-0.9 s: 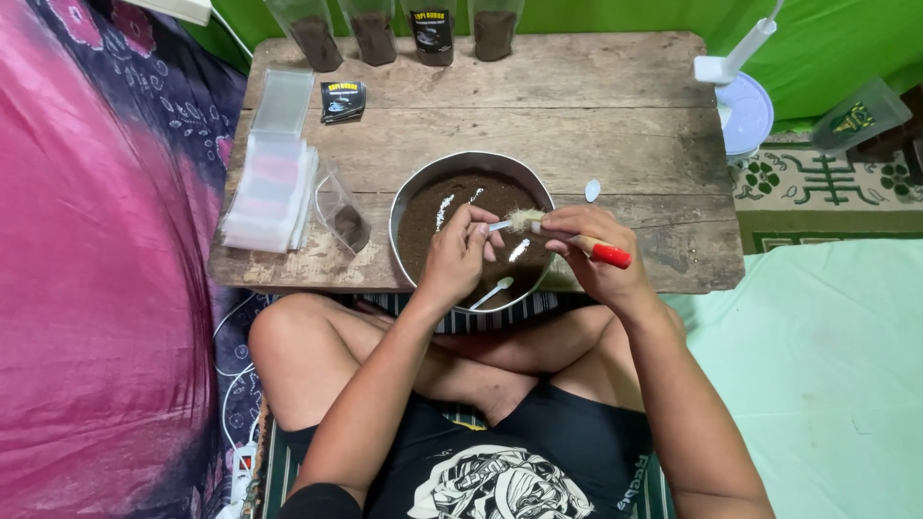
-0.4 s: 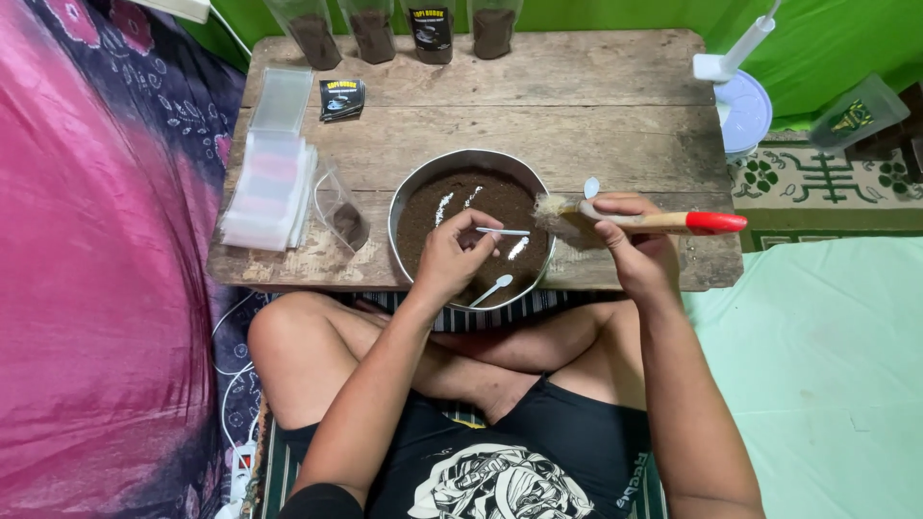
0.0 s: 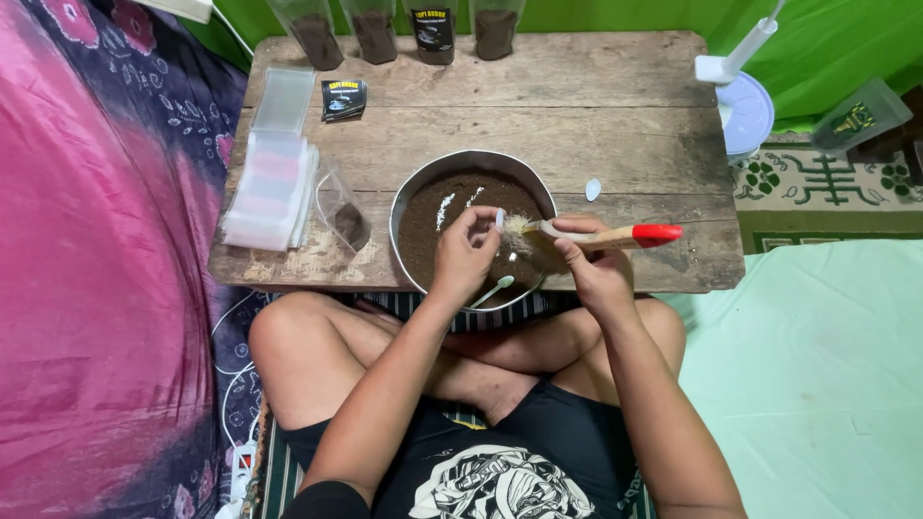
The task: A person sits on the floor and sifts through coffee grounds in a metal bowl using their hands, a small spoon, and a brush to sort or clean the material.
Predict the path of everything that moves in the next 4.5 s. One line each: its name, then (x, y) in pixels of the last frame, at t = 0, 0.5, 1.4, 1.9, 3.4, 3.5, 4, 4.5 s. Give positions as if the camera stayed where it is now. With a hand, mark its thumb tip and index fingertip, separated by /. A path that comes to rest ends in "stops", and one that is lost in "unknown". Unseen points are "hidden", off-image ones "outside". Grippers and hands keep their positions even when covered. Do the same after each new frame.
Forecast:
wooden paintbrush with red tip: (584, 239) (551, 250) (574, 245) (645, 238) (683, 240) stops
broken white plastic spoon handle: (499, 219) (500, 214) (503, 203) (500, 213) (620, 217) (616, 216) (617, 190) hidden
left hand: (497, 234)/(500, 214) (497, 239)/(498, 205) (500, 206)/(505, 198) (490, 207)/(498, 202) (489, 240)/(495, 236) (467, 239)/(474, 235) (465, 252)/(467, 250) (471, 245)/(468, 255)
right hand: (553, 243)/(553, 227) (524, 253)/(524, 236) (538, 242)/(544, 229) (624, 231)/(622, 223) (637, 202)/(638, 197) (632, 200)/(635, 196) (620, 198)/(614, 188) (596, 197)/(604, 197)

